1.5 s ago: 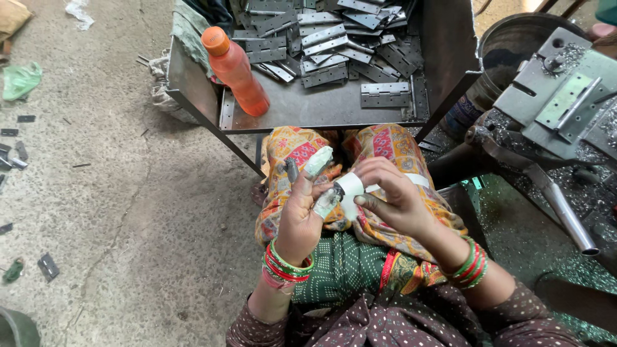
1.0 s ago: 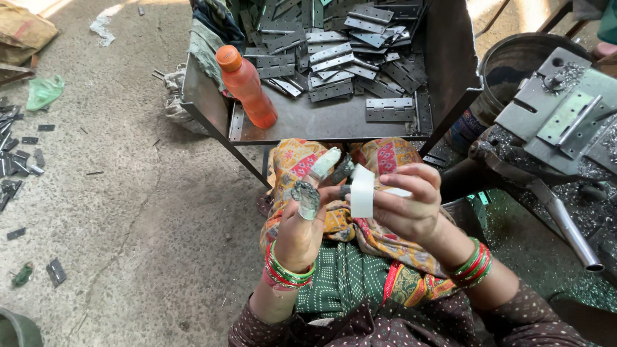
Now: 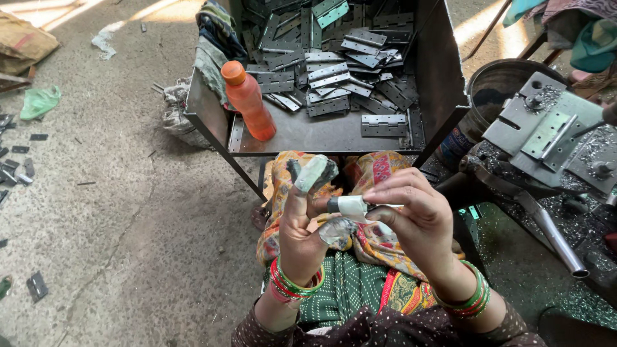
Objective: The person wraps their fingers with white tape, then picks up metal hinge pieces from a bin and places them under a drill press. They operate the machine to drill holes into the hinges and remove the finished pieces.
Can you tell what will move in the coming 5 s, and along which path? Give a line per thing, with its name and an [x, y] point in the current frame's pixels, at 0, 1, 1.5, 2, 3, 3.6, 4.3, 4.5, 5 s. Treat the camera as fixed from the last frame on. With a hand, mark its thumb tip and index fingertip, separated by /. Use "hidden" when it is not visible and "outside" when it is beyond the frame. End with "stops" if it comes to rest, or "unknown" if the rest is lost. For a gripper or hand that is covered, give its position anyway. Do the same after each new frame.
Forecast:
white tape strip: [355, 207] [355, 223] [354, 222] [354, 201] [365, 186] [361, 193] [367, 199] [349, 188] [342, 187]
left hand: [349, 218]/[318, 166] [351, 228]/[329, 192] [335, 224]/[316, 191] [342, 219]/[335, 197] [335, 217]/[339, 203] [344, 219]/[329, 189] [343, 220]/[327, 187] [332, 210]/[318, 177] [331, 201]/[327, 169]
right hand: [364, 218]/[367, 195] [363, 239]/[370, 219] [367, 235]/[371, 204] [364, 189]/[342, 197] [365, 197]/[355, 200] [358, 211]/[356, 203] [351, 214]/[352, 199] [349, 226]/[346, 195] [350, 209]/[349, 195]

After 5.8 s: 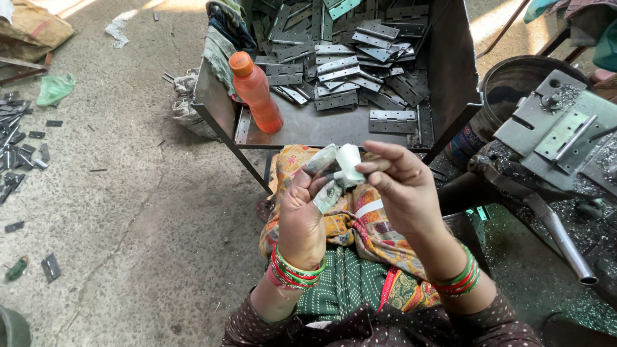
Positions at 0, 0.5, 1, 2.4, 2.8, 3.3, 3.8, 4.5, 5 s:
white tape strip: [350, 164] [359, 165] [376, 170] [363, 201] [367, 199] [366, 172] [372, 188] [357, 189] [353, 188]
left hand: [334, 186]/[329, 154] [333, 187]/[322, 153] [331, 182]/[318, 147] [351, 211]/[341, 185] [363, 218]/[344, 178] [354, 221]/[374, 216] [349, 218]/[352, 196] [329, 225]/[331, 171] [306, 208]/[329, 163]
right hand: [372, 175]/[371, 145] [364, 181]/[379, 165] [357, 188]/[369, 166] [381, 217]/[375, 202] [389, 215]/[385, 190] [382, 206]/[372, 208] [369, 213]/[363, 198] [352, 216]/[361, 200] [352, 212]/[356, 198]

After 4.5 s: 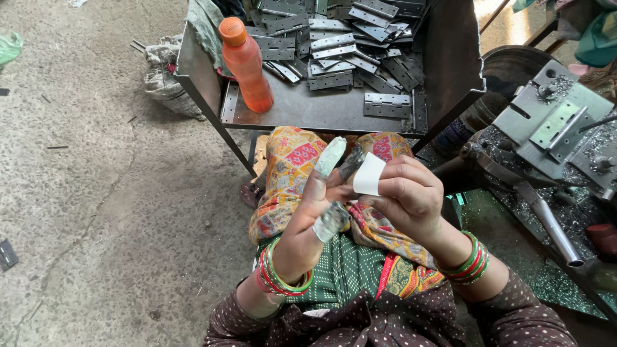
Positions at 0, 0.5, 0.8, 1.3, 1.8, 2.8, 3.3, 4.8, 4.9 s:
white tape strip: [368, 175] [365, 175] [372, 169] [395, 196] [382, 175] [378, 233] [380, 211] [384, 195] [390, 198]
left hand: [341, 214]/[341, 156] [320, 195]/[338, 148] [325, 195]/[344, 139] [317, 195]/[359, 132] [361, 227]/[340, 147] [357, 230]/[376, 221] [356, 231]/[370, 214] [327, 180]/[343, 142] [326, 178]/[351, 146]
right hand: [360, 204]/[371, 188] [360, 200]/[366, 185] [365, 189]/[371, 182] [388, 186]/[390, 194] [366, 201]/[361, 166] [368, 223]/[353, 218] [383, 236]/[364, 219] [374, 187]/[373, 180] [375, 185]/[378, 179]

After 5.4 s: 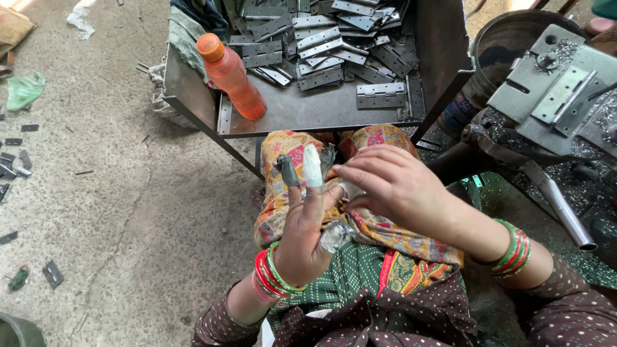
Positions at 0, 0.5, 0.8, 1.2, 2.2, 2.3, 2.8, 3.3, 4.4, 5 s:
white tape strip: [352, 190] [340, 189] [345, 211] [335, 210] [338, 202] [336, 199] [346, 195] [353, 185] [358, 188] [331, 169]
left hand: [343, 229]/[313, 168] [307, 227]/[291, 170] [334, 234]/[313, 185] [328, 223]/[319, 195] [327, 211]/[320, 175] [320, 208]/[319, 174] [299, 200]/[327, 186] [300, 222]/[324, 171] [294, 237]/[318, 170] [277, 211]/[305, 170]
right hand: [355, 208]/[340, 168] [353, 191]/[355, 158] [353, 181]/[336, 199] [368, 183]/[361, 189] [343, 199]/[339, 192] [344, 198]/[338, 188] [369, 168]/[332, 187] [388, 157]/[349, 170] [380, 161]/[359, 180] [334, 153]/[330, 174]

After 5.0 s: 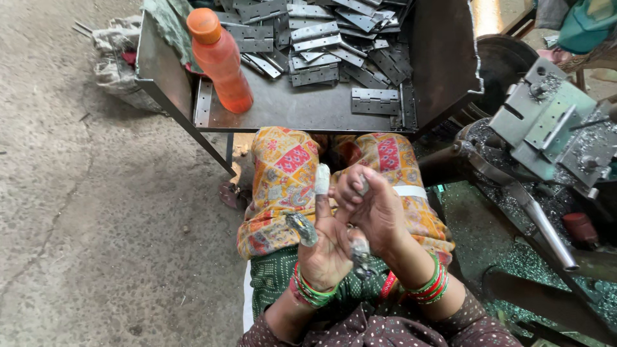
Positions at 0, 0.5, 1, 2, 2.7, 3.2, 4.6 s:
white tape strip: [362, 183] [337, 165] [323, 164] [377, 169] [377, 156] [349, 144] [355, 134]
left hand: [304, 226]/[326, 180] [341, 213]/[321, 167] [321, 202]/[303, 166] [375, 207]/[365, 176] [367, 166]/[355, 149] [313, 151]/[340, 138] [353, 148]/[351, 133]
right hand: [368, 167]/[361, 188] [346, 152]/[337, 161] [345, 146]/[321, 157] [382, 153]/[379, 160] [413, 153]/[384, 141] [397, 159]/[380, 153] [366, 167]/[355, 167]

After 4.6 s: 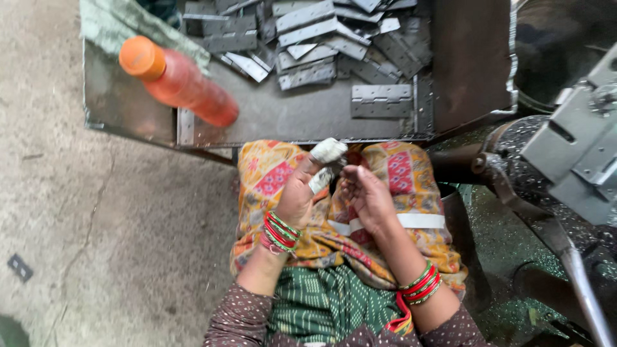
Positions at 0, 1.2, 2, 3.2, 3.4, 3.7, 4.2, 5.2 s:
small stack of steel hinges: hidden [317, 57] [306, 57] [308, 68] [311, 70] [311, 73] [309, 85] [328, 96]
drill press metal lever handle: [585, 294] [585, 294] [585, 294] [585, 294] [585, 294] [585, 294] [607, 269] [569, 248]
left hand: [330, 177]/[332, 145] [325, 90]/[314, 68] [333, 97]/[327, 75] [326, 109]/[327, 93] [334, 116]/[339, 99] [330, 115]/[340, 100] [334, 116]/[342, 112] [403, 102]/[407, 87]
right hand: [362, 170]/[349, 170] [342, 169]/[331, 175] [346, 174]/[336, 179] [340, 177]/[333, 181] [364, 194]/[361, 188] [554, 275]/[560, 259] [606, 277]/outside [554, 267]/[577, 269]

